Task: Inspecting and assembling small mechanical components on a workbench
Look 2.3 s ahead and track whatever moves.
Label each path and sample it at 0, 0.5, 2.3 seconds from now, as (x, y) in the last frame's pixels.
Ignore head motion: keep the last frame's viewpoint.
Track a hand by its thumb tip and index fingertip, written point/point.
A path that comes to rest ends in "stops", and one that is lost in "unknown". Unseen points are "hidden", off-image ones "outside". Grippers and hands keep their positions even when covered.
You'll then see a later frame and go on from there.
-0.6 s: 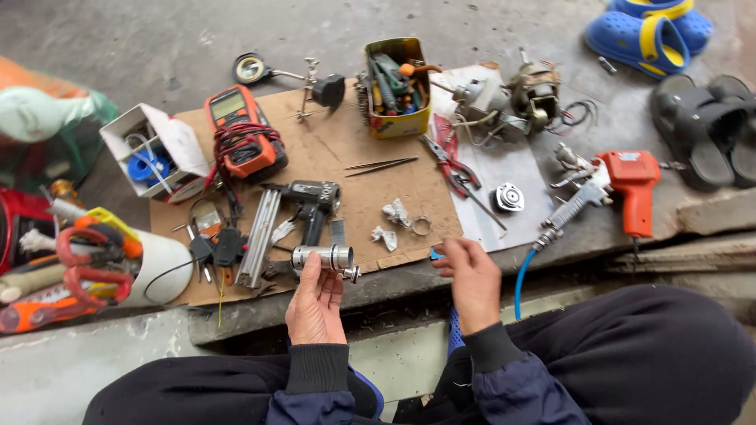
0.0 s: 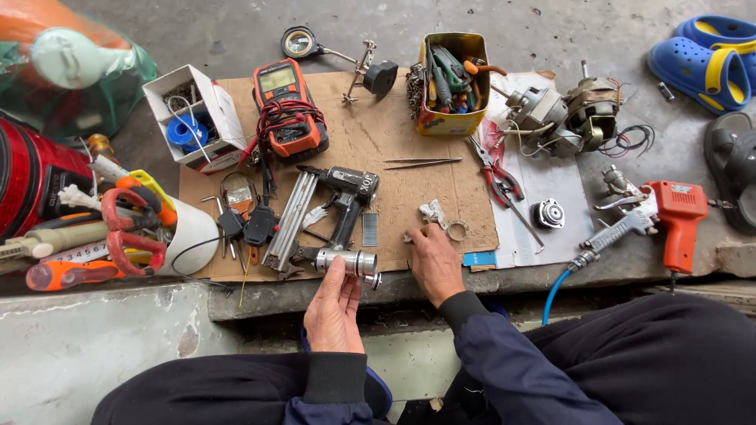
silver metal cylinder with piston: (347, 263) (366, 258) (394, 258)
left hand: (341, 265)/(339, 265) (361, 259)/(357, 256) (385, 252)/(390, 253)
right hand: (414, 246)/(409, 236) (471, 207)/(468, 178) unknown

